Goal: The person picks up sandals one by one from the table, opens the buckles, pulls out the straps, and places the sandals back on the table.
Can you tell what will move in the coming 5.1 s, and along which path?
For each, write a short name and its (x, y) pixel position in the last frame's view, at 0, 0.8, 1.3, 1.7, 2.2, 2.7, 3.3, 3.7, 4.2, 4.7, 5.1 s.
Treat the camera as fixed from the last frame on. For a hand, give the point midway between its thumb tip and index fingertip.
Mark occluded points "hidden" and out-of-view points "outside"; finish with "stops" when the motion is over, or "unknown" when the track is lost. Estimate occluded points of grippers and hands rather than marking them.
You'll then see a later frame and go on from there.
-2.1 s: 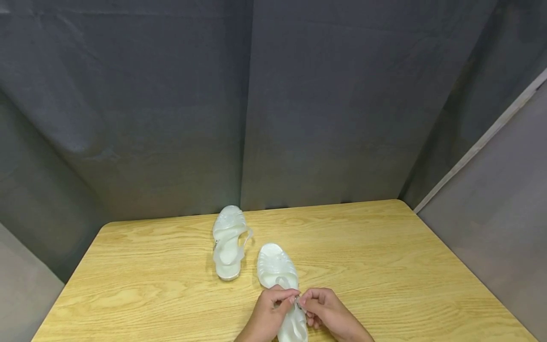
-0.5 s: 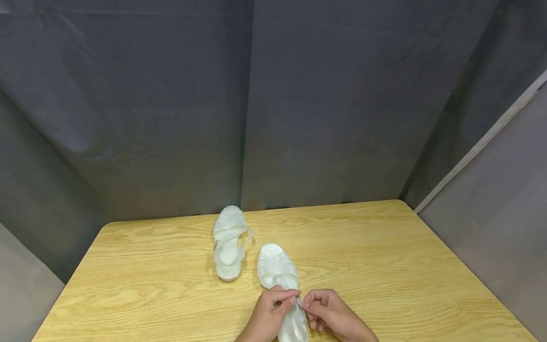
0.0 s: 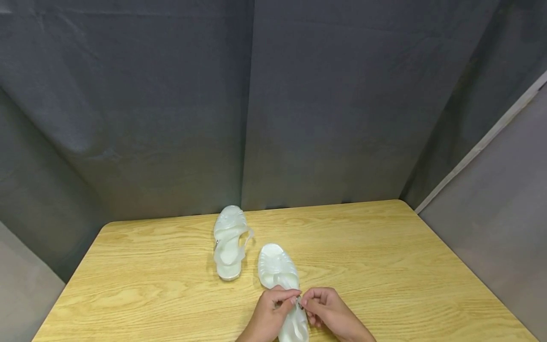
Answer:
left hand: (306, 291) (307, 292) (306, 292) (307, 292) (307, 293) (307, 292) (307, 293) (305, 290) (286, 297) (285, 311) (286, 316)
right hand: (308, 302) (306, 292) (304, 286) (301, 285) (298, 286) (299, 283) (304, 271) (308, 281) (311, 289) (310, 307) (310, 308)

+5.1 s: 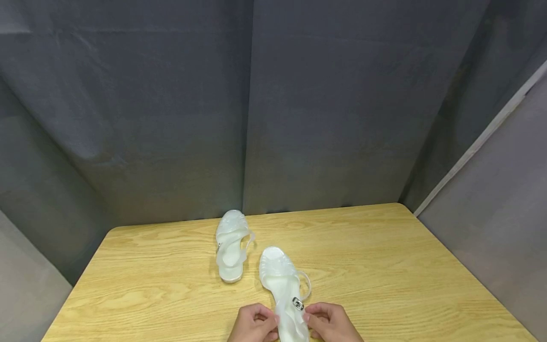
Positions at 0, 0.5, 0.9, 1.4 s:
translucent white sandal: (285, 296) (282, 288) (279, 279) (275, 266)
left hand: (286, 316) (284, 306) (280, 296) (276, 283)
right hand: (310, 309) (308, 299) (304, 292) (294, 281)

